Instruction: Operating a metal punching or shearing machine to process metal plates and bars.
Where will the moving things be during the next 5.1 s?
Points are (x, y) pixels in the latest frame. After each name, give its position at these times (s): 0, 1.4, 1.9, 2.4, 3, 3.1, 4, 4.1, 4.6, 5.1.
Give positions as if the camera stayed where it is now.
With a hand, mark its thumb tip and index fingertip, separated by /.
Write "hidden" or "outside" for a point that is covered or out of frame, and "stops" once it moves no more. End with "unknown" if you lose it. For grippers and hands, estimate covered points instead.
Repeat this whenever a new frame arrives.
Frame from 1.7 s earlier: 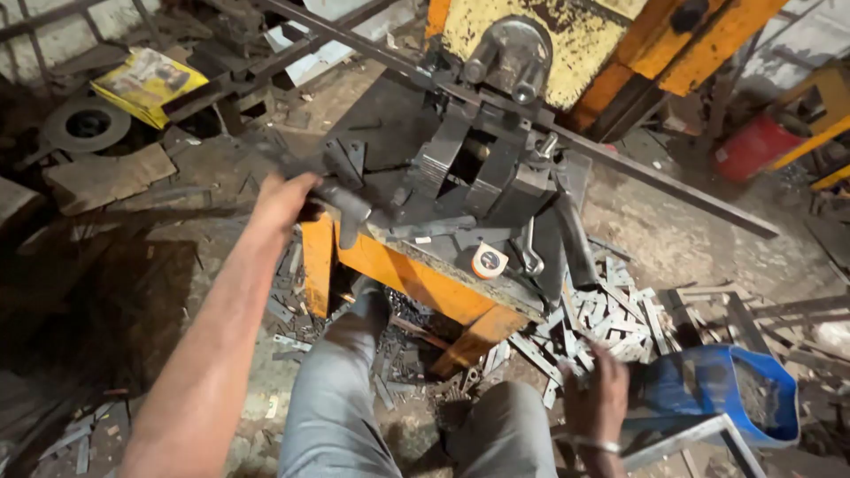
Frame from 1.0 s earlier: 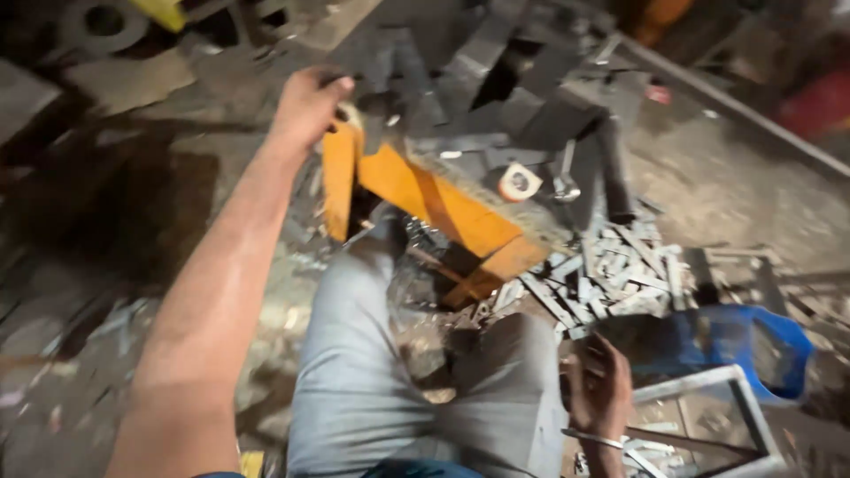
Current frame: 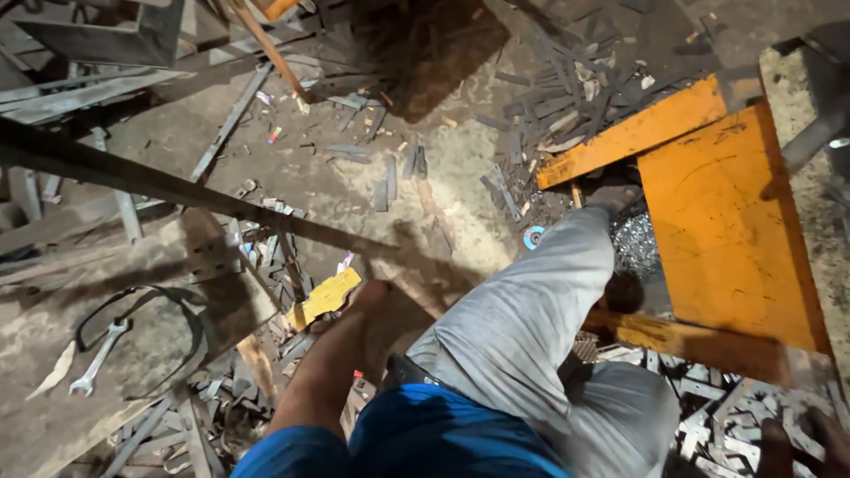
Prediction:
flat steel strip with a rounded end: (390, 178) (390, 178) (398, 179) (504, 141) (826, 356) outside outside outside outside outside
left hand: (391, 293)/(389, 291) (397, 214)/(394, 222) (400, 189)/(395, 192) (502, 162)/(503, 158) (849, 296)/(768, 340) outside/(802, 375) outside outside outside outside

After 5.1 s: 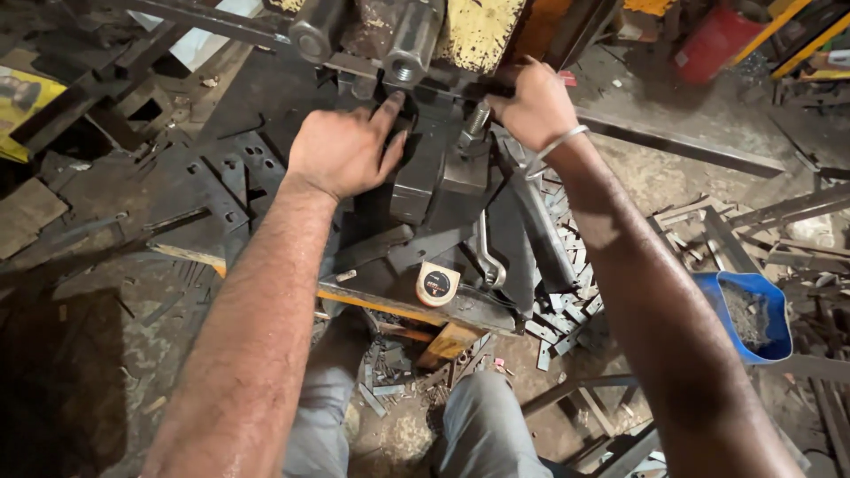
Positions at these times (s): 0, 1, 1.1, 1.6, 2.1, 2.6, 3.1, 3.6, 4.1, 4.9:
flat steel strip with a rounded end: (458, 88) (445, 85) (446, 82) (444, 77) (445, 81) (446, 80) (447, 78) (588, 151) (580, 171) (484, 110)
left hand: (403, 138)/(393, 95) (388, 128)/(378, 87) (389, 128)/(380, 86) (389, 127)/(377, 89) (399, 132)/(373, 135) (394, 126)/(369, 130) (399, 132)/(372, 128) stops
right hand: (487, 101)/(498, 90) (457, 93)/(472, 75) (458, 92)/(472, 76) (457, 92)/(472, 79) (458, 93)/(472, 78) (455, 92)/(469, 73) (473, 100)/(483, 75) (610, 186)/(633, 152) (613, 205)/(636, 170) (512, 110)/(505, 115)

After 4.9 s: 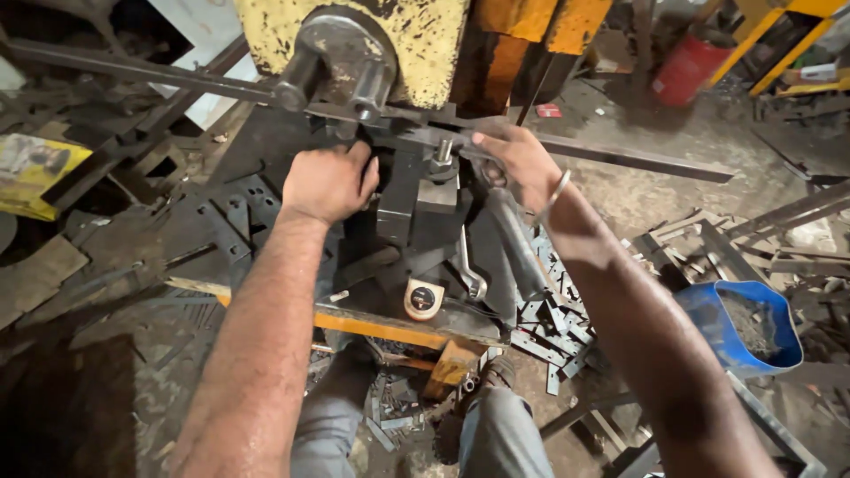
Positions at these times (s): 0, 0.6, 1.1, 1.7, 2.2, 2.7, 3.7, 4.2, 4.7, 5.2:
flat steel strip with a rounded end: (449, 138) (422, 123) (420, 120) (417, 113) (417, 115) (415, 114) (423, 113) (571, 222) (521, 467) outside
left hand: (377, 162)/(356, 164) (375, 164)/(366, 143) (368, 161)/(360, 124) (374, 161)/(369, 136) (377, 159)/(366, 137) (372, 155)/(359, 128) (379, 155)/(358, 159) (371, 155)/(349, 159) outside/(446, 437) outside
right hand: (473, 137)/(469, 142) (431, 131)/(438, 120) (435, 128)/(446, 114) (432, 127)/(447, 112) (436, 126)/(452, 112) (433, 125)/(450, 111) (432, 126)/(449, 109) (598, 253)/(613, 234) outside/(583, 466) outside

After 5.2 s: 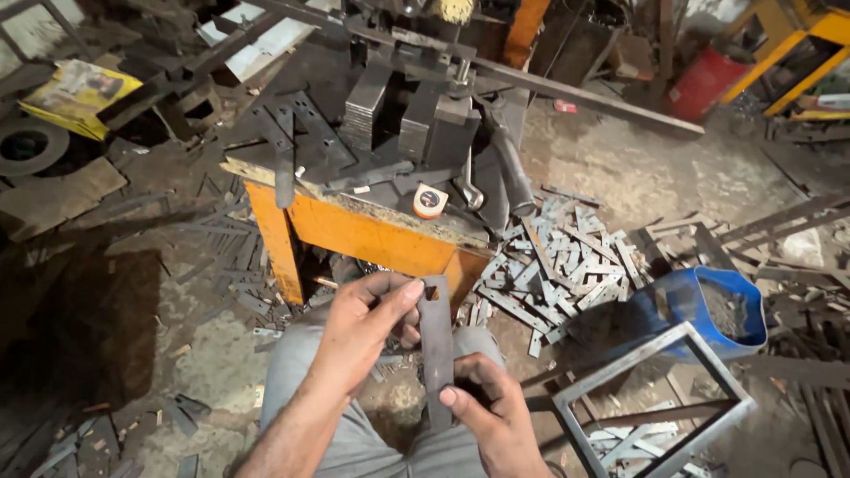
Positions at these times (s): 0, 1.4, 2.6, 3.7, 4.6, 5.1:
flat steel strip with a rounded end: (437, 351) (449, 360) (461, 363) (447, 390) (449, 369) (450, 369)
left hand: (413, 290)/(420, 302) (426, 296)/(435, 305) (444, 338)/(451, 340) (432, 364)/(430, 338) (433, 350)/(427, 347) (435, 346)/(429, 345)
right hand: (444, 396)/(446, 380) (460, 407)/(464, 394) (460, 394)/(465, 385) (469, 427)/(464, 407) (453, 413)/(462, 400) (454, 414)/(457, 403)

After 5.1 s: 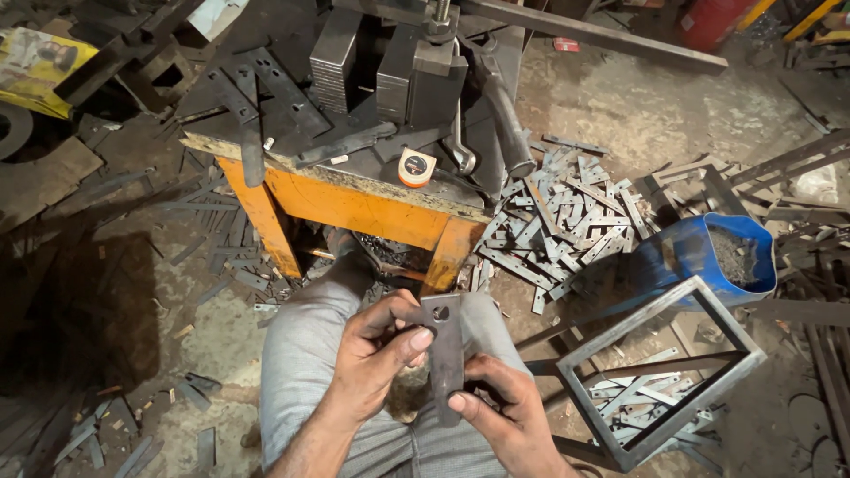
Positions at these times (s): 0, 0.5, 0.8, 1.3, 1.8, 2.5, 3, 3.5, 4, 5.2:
flat steel strip with a rounded end: (446, 358) (448, 359) (445, 360) (446, 358) (447, 358) (444, 354) (461, 345) (459, 347) (473, 323) (475, 322)
left hand: (427, 338)/(421, 337) (426, 327)/(433, 322) (421, 312)/(430, 319) (416, 306)/(424, 315) (419, 305)/(425, 316) (419, 308)/(426, 305) (407, 320)/(419, 307) (398, 316)/(420, 308) (398, 318)/(412, 310) (407, 321)/(415, 330)
right hand: (453, 403)/(456, 390) (460, 401)/(457, 383) (459, 400)/(459, 380) (465, 382)/(456, 378) (463, 384)/(455, 376) (462, 387)/(458, 378) (493, 361)/(484, 360) (491, 364)/(485, 358) (537, 337)/(526, 322) (539, 334)/(529, 316)

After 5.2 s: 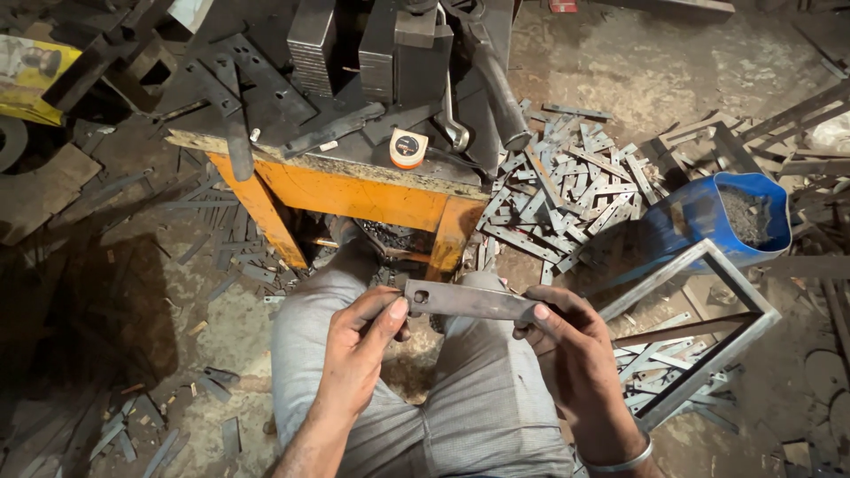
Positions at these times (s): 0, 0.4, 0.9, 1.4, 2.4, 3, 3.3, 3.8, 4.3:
flat steel strip with a rounded end: (474, 303) (471, 303) (473, 303) (476, 303) (464, 389) (468, 388) (466, 385) (460, 384) (454, 381)
left hand: (404, 307)/(413, 315) (401, 308)/(412, 315) (403, 309)/(416, 315) (403, 307)/(417, 315) (450, 329)/(449, 345) (454, 343)/(449, 330) (451, 343)/(447, 330) (446, 342)/(442, 330) (439, 333)/(436, 329)
right hand: (540, 310)/(530, 293) (536, 311)/(526, 294) (540, 312)/(531, 295) (542, 313)/(533, 298) (473, 346)/(468, 330) (476, 340)/(469, 326) (472, 339)/(466, 325) (467, 338)/(462, 326) (458, 333)/(454, 321)

